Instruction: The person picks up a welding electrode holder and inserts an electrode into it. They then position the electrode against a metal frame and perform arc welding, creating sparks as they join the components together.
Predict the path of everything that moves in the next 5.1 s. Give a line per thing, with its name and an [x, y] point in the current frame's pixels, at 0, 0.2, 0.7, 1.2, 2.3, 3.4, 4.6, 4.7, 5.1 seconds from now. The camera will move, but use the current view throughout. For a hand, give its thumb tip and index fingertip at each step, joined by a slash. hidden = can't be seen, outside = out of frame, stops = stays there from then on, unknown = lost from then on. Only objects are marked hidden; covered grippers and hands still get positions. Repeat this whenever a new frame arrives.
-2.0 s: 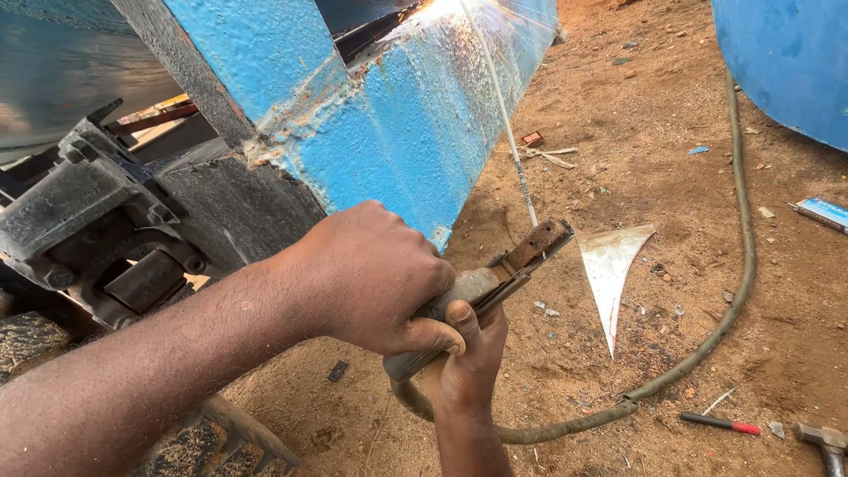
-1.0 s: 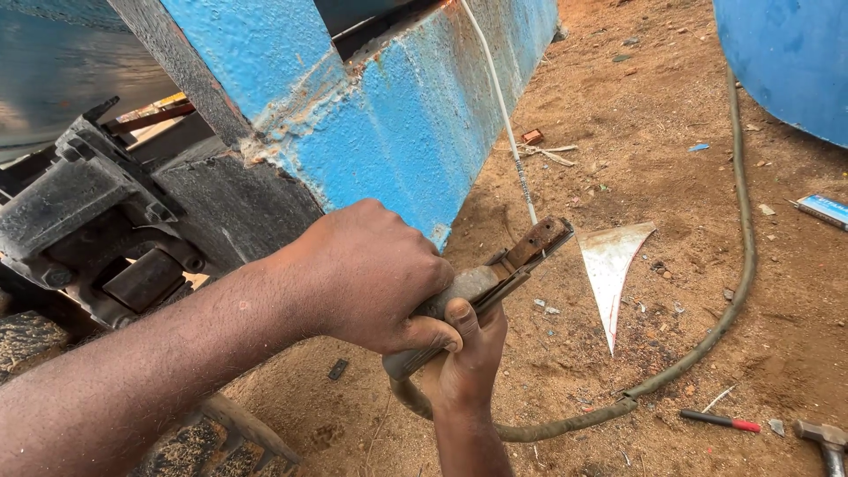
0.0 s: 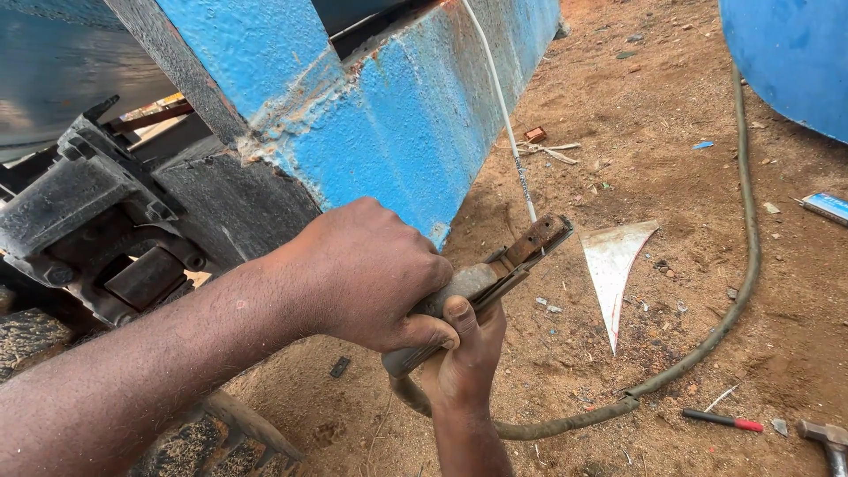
left hand: [446, 353]/[393, 292] [444, 352]/[395, 291] [439, 346]/[395, 293] [437, 342]/[394, 294] stops

